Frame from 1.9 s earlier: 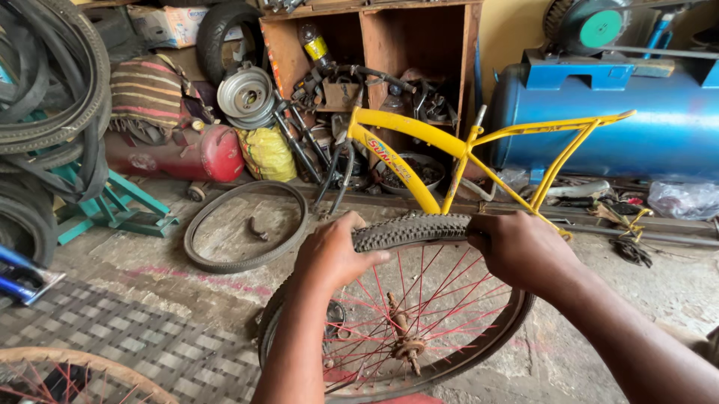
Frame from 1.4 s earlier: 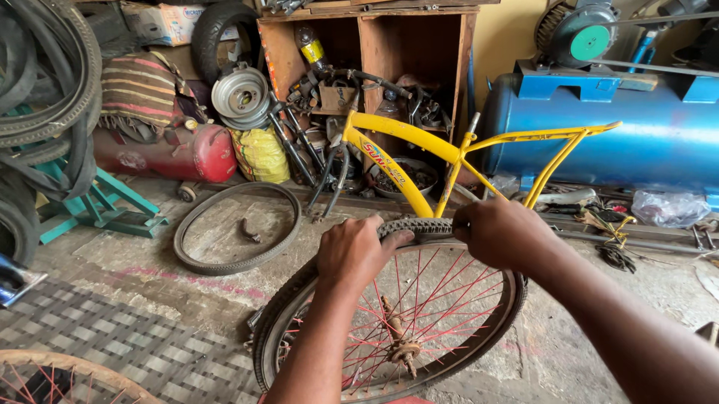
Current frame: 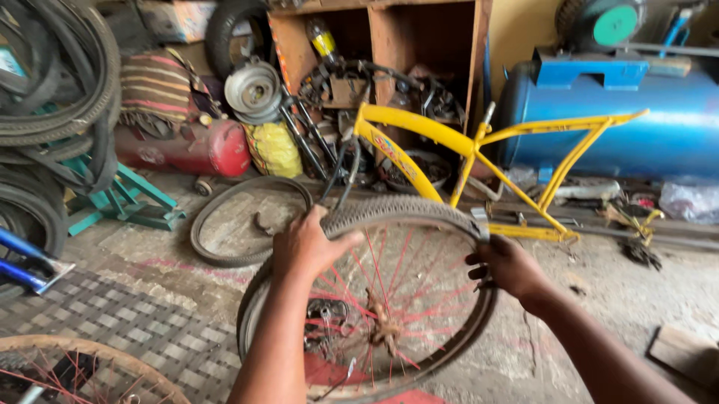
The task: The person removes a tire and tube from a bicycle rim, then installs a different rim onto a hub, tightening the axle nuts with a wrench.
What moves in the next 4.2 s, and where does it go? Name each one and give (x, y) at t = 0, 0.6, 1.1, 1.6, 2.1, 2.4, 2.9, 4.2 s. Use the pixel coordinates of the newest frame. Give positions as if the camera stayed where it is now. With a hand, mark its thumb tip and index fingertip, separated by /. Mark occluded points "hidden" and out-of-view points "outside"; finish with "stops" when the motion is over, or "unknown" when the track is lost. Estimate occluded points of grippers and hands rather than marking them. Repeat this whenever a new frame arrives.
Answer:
red-spoked bicycle wheel with black tire: (371, 305) (400, 299) (392, 295) (392, 295) (394, 295) (391, 296) (402, 289) (362, 322)
small flat metal wrench: (481, 224) (505, 199) (435, 232) hidden hidden hidden (409, 237) (429, 242)
left hand: (358, 240)/(322, 215) (376, 249)/(359, 219) (390, 220)/(362, 209) (401, 223)/(372, 209) (406, 223)/(381, 219) (408, 224)/(382, 223) (391, 243)/(375, 205) (407, 240)/(379, 227)
right hand: (484, 247)/(473, 249) (493, 214)/(481, 215) (452, 239)/(445, 233) (451, 210)/(435, 208) (446, 203)/(436, 209) (450, 212)/(440, 212) (400, 256)/(394, 254) (447, 246)/(442, 238)

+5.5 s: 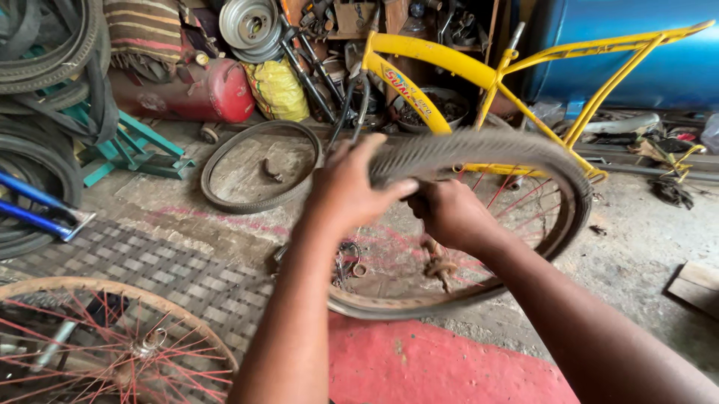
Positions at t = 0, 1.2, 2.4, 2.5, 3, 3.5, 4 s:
red-spoked bicycle wheel with black tire: (449, 227) (426, 227) (377, 228) (384, 226) (393, 229) (384, 232) (390, 228)
small flat metal wrench: hidden (468, 158) (481, 171) (485, 170) (515, 161) (484, 167) (441, 167)
left hand: (409, 185)/(382, 132) (438, 167)/(404, 120) (366, 168)/(325, 109) (427, 152)/(392, 98) (459, 156)/(426, 126) (443, 162)/(411, 145) (415, 168)/(395, 128)
right hand: (417, 204)/(414, 195) (486, 162)/(485, 160) (493, 188)/(483, 179) (493, 186)/(484, 177) (525, 170)/(515, 166) (478, 188)/(463, 180) (421, 195)/(419, 197)

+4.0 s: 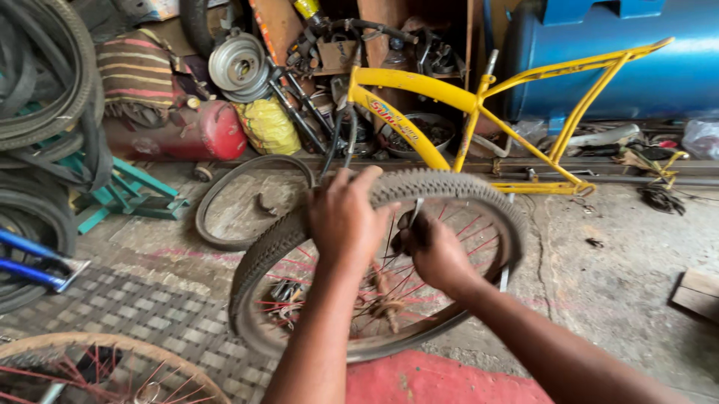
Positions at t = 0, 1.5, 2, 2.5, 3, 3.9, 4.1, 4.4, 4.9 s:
red-spoked bicycle wheel with black tire: (376, 267) (385, 276) (389, 270) (382, 262) (411, 253) (432, 243) (440, 235) (437, 254) (431, 244)
small flat metal wrench: (416, 212) (438, 208) (390, 252) (526, 362) (526, 362) (526, 362) (526, 362) hidden hidden
left hand: (396, 207)/(373, 170) (413, 202)/(380, 184) (405, 213)/(389, 172) (379, 209)/(361, 177) (412, 211)/(381, 151) (385, 266)/(357, 197) (359, 259)/(333, 217) (392, 209)/(356, 190) (360, 211)/(341, 210)
right hand: (405, 232)/(403, 233) (465, 201)/(456, 194) (384, 281)/(390, 270) (490, 255)/(499, 252) (454, 202)/(464, 201) (452, 176)/(445, 164) (453, 182)/(462, 176) (389, 236)/(385, 244) (346, 260)/(332, 252)

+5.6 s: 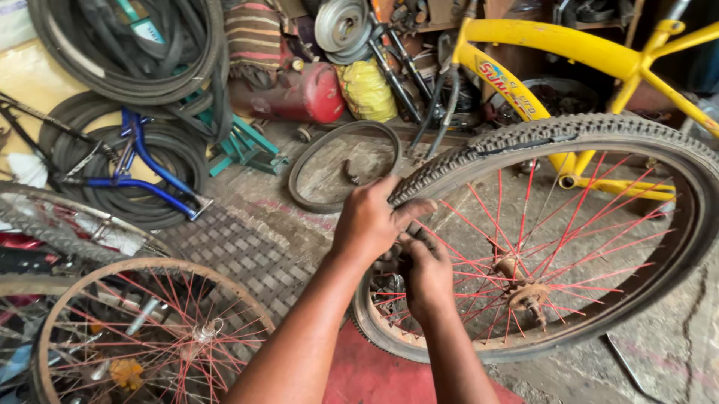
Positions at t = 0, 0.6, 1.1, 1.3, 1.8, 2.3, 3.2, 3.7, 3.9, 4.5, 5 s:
left hand: (436, 206)/(398, 184) (419, 209)/(405, 181) (417, 210)/(400, 182) (416, 211)/(399, 183) (418, 212)/(399, 182) (420, 212)/(401, 182) (417, 214)/(402, 184) (424, 212)/(410, 181) stops
right hand: (403, 233)/(397, 223) (421, 222)/(403, 223) (415, 225)/(404, 227) (422, 226)/(412, 229) (425, 225)/(412, 225) (418, 223)/(406, 225) (412, 229)/(406, 218) (422, 223)/(408, 230) (416, 233)/(412, 219) (410, 231)/(406, 226) (428, 220)/(408, 225)

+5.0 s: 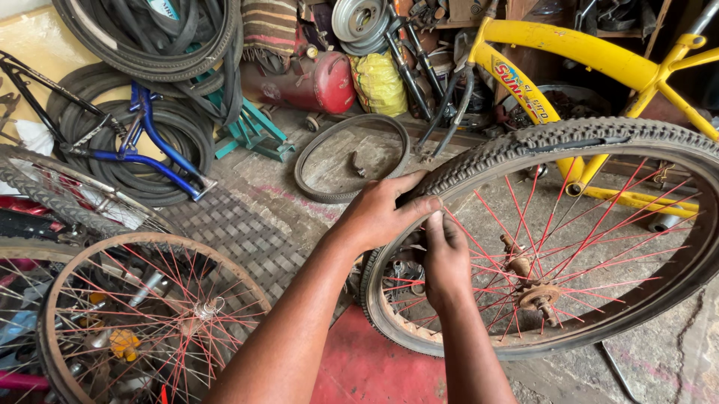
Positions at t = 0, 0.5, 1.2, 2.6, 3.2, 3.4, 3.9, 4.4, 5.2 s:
right hand: (439, 214)/(419, 219) (424, 224)/(415, 219) (440, 219)/(423, 221) (445, 219)/(427, 220) (437, 223)/(432, 211) (442, 217)/(428, 215) (444, 216)/(430, 212) stops

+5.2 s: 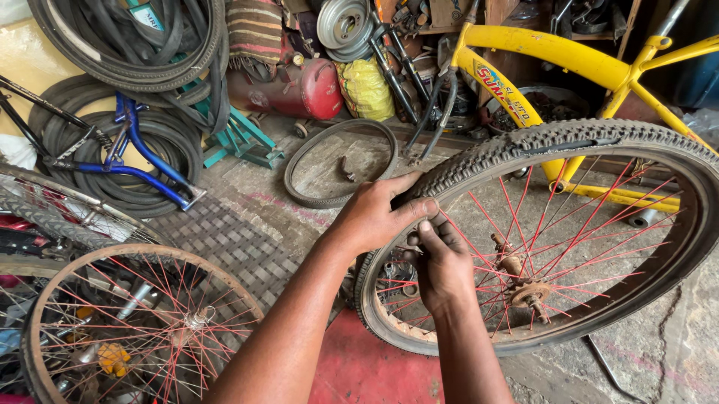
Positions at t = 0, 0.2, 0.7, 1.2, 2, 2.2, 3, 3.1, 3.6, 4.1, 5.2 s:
red-spoked bicycle wheel with black tire: (532, 239) (531, 239) (533, 241) (542, 239) (503, 292) (502, 291) (512, 286) (513, 286) (514, 281) (516, 278) (512, 286)
left hand: (434, 208)/(415, 172) (434, 208)/(414, 172) (434, 210)/(417, 175) (455, 200)/(434, 170) (467, 221)/(498, 259) (477, 226)/(509, 270) (487, 228)/(512, 247) (490, 225)/(514, 243) (487, 225)/(501, 244) (488, 228)/(493, 244) (491, 231)/(489, 253)
right hand: (426, 219)/(420, 211) (434, 222)/(422, 220) (428, 219)/(417, 210) (438, 222)/(436, 206) (483, 259)/(494, 254) (489, 264)/(498, 263) (500, 258)/(507, 242) (506, 250)/(522, 236) (501, 246)/(516, 234) (504, 252)/(503, 245) (499, 276)/(508, 256)

